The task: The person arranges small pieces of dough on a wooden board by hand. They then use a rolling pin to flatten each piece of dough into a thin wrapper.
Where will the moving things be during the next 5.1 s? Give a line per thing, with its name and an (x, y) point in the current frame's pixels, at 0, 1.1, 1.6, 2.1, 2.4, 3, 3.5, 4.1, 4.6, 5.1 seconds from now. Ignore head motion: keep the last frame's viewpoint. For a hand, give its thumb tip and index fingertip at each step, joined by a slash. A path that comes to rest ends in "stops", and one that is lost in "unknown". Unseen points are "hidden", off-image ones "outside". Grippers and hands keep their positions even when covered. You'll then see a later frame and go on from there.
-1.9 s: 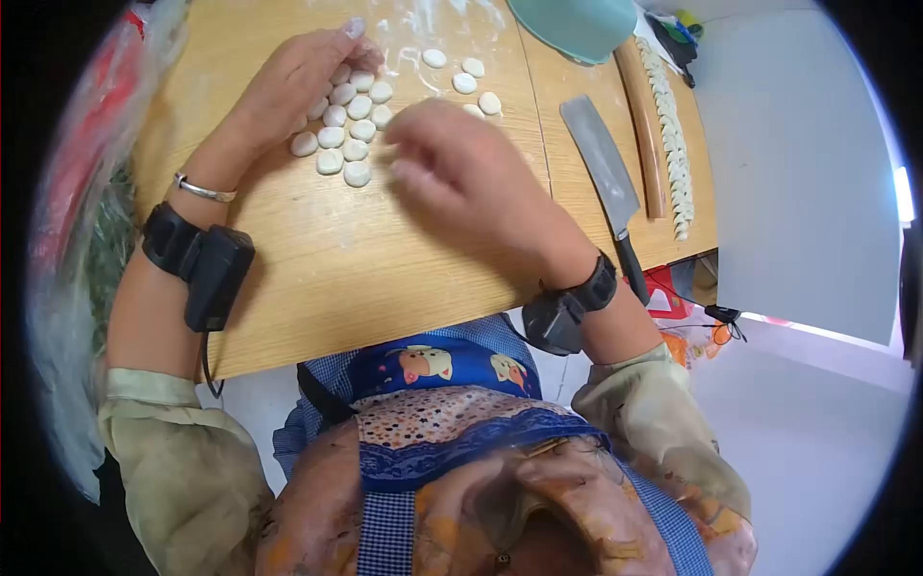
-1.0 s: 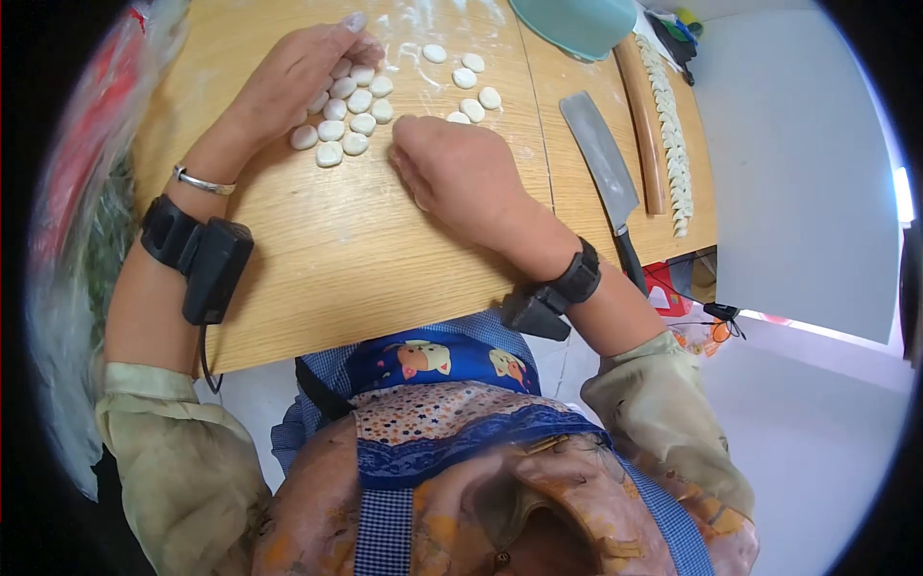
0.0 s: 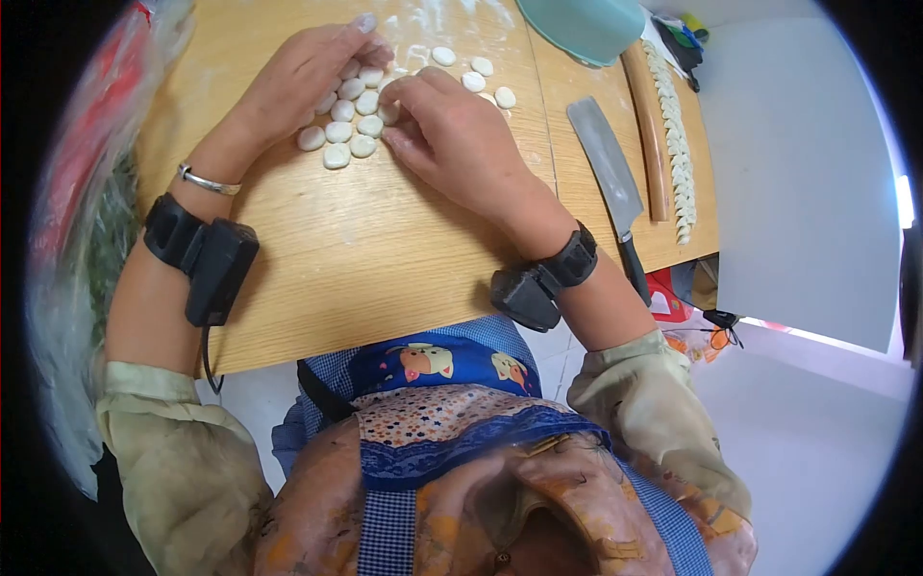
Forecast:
small white dough piece: (388, 112) (437, 191) (441, 132) (447, 74) stops
small white dough piece: (369, 127) (369, 127) (369, 127) (391, 134) (437, 195) (447, 135) (456, 92) stops
small white dough piece: (388, 89) (388, 89) (388, 89) (388, 89) (388, 89) (388, 89) (388, 89) (388, 89) (436, 177) hidden
left hand: (365, 22)/(382, 60) (362, 23)/(378, 59) (355, 19)/(377, 60) (364, 21)/(386, 58) (363, 30)/(375, 66) (361, 26)/(378, 61) (360, 25)/(380, 61) (371, 32)/(394, 77) (364, 20)/(383, 62) (357, 17)/(380, 62)
right hand: (393, 131)/(397, 112) (416, 135)/(422, 125) (420, 214)/(425, 214) (387, 146)/(376, 132) (444, 201)/(446, 181) (399, 146)/(405, 137) (405, 134)/(415, 123) (443, 111)/(441, 93) (444, 182)/(455, 170) (407, 139)/(411, 125)

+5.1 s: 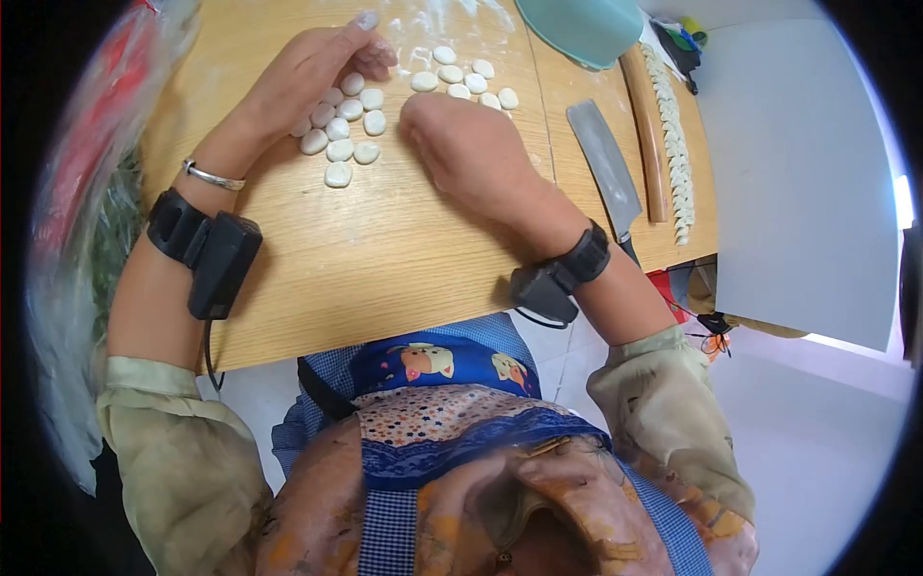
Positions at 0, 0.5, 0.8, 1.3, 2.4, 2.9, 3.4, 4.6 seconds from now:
small white dough piece: (371, 98) (371, 98) (371, 98) (433, 161) hidden hidden hidden (449, 61)
small white dough piece: (375, 122) (375, 122) (375, 122) (375, 122) (375, 122) (398, 155) (454, 81) (454, 81)
right hand: (410, 138)/(413, 124) (403, 214)/(417, 211) (403, 112)/(397, 95) (437, 166)/(440, 152) (430, 174)/(430, 172) (402, 166)/(403, 146) (421, 170)/(426, 156) (404, 233)/(413, 224)

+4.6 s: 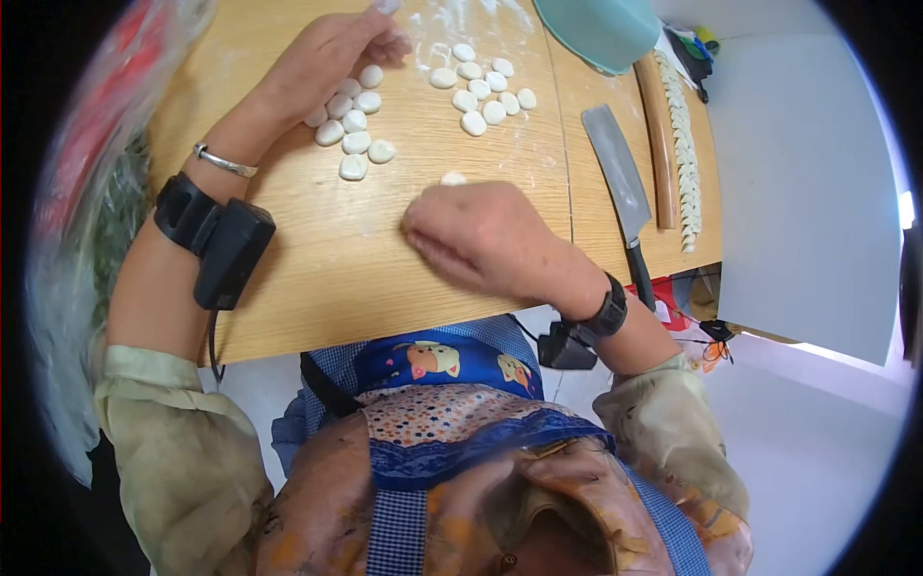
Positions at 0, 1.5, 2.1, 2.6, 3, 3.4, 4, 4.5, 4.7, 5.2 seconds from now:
small white dough piece: (371, 76) (371, 76) (371, 76) (368, 75) (441, 167) (440, 174) (438, 172) (427, 132) (423, 115) (411, 71)
small white dough piece: (368, 102) (368, 102) (368, 102) (368, 102) (368, 102) (368, 102) (368, 102) (368, 102) (368, 102) (445, 173)
left hand: (376, 4)/(395, 49) (378, 7)/(395, 48) outside/(389, 23) outside/(392, 28) outside/(388, 29) stops
right hand: (420, 230)/(430, 221) (407, 140)/(420, 130) (409, 232)/(423, 226) (381, 99)/(372, 86) (447, 179)/(453, 166) (415, 123)/(427, 122) (410, 127)/(427, 126) (427, 187)/(430, 186) (408, 114)/(408, 91) (456, 165)/(459, 150)

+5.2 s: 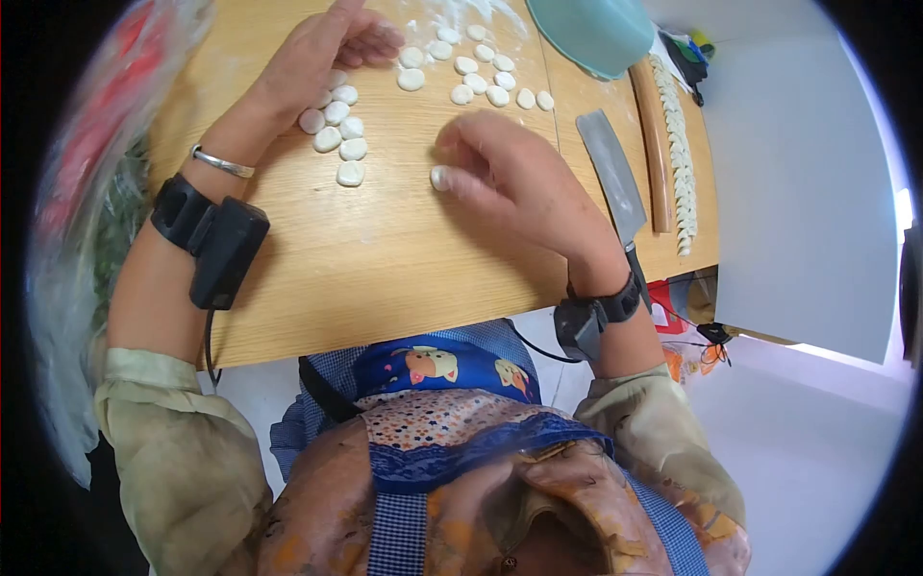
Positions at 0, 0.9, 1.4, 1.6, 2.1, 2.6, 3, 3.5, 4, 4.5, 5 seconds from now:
small white dough piece: (440, 177) (437, 172) (428, 77) stops
small white dough piece: (353, 148) (353, 148) (353, 148) (364, 151) (428, 178) (427, 176) (427, 175) (427, 149) (426, 121) (427, 91) (427, 91)
small white dough piece: (350, 128) (350, 128) (350, 128) (356, 121) (359, 125) (359, 125) (359, 125) (359, 125) (378, 145) (400, 161) (421, 175)
small white dough piece: (327, 140) (327, 140) (327, 140) (340, 135) (328, 160) stops
right hand: (451, 170)/(455, 154) (405, 110)/(424, 112) (389, 149)/(367, 131) (374, 165)/(368, 150) (431, 190)/(441, 172) (395, 134)/(415, 131) (392, 131)/(417, 133) (423, 146)/(420, 138) (387, 149)/(395, 140) (388, 137)/(405, 130) (392, 128)/(408, 122)

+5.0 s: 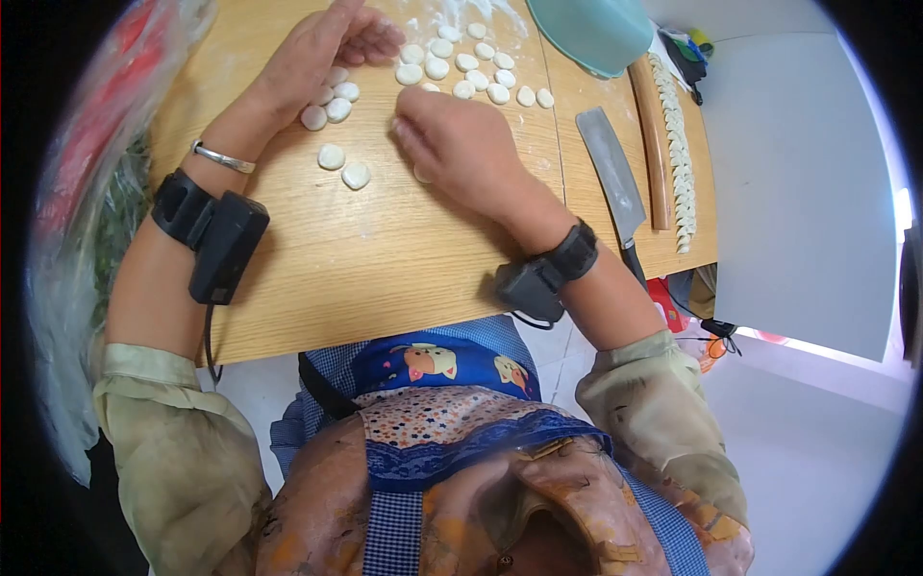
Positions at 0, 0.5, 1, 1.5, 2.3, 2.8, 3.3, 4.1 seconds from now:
small white dough piece: (423, 173) (418, 172) (416, 104) stops
small white dough piece: (355, 176) (355, 176) (355, 176) (355, 176) (416, 199) (447, 211) (450, 100) (450, 100)
right hand: (394, 126)/(410, 120) (399, 122)/(417, 120) (408, 119)/(426, 120) (385, 173)/(396, 154) (424, 162)/(443, 158) (419, 164)/(439, 165) (452, 155)/(457, 176) (506, 205)/(508, 201)

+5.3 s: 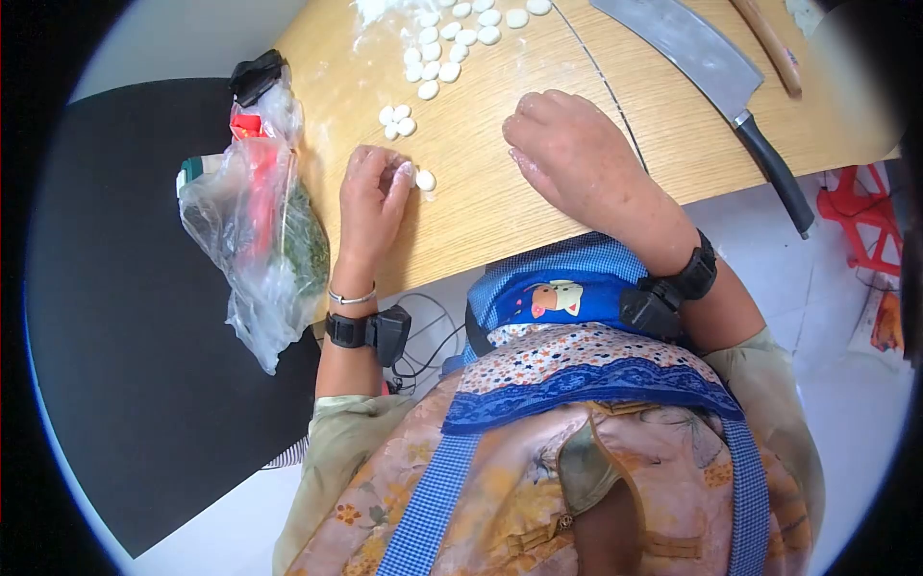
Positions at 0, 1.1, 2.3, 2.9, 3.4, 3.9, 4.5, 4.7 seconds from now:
small white dough piece: (424, 180) (424, 180) (424, 180) (424, 180) (424, 180) (403, 165) (379, 149) (349, 111)
small white dough piece: (402, 174) (408, 178) (346, 158) (331, 147) (331, 147) (331, 147) (331, 147) hidden
left hand: (402, 164)/(399, 167) (411, 105)/(375, 62) (374, 161)/(366, 148) (399, 144)/(391, 132) (418, 115)/(406, 71) (413, 110)/(394, 75) (386, 152)/(360, 141) (355, 114)/(344, 109)

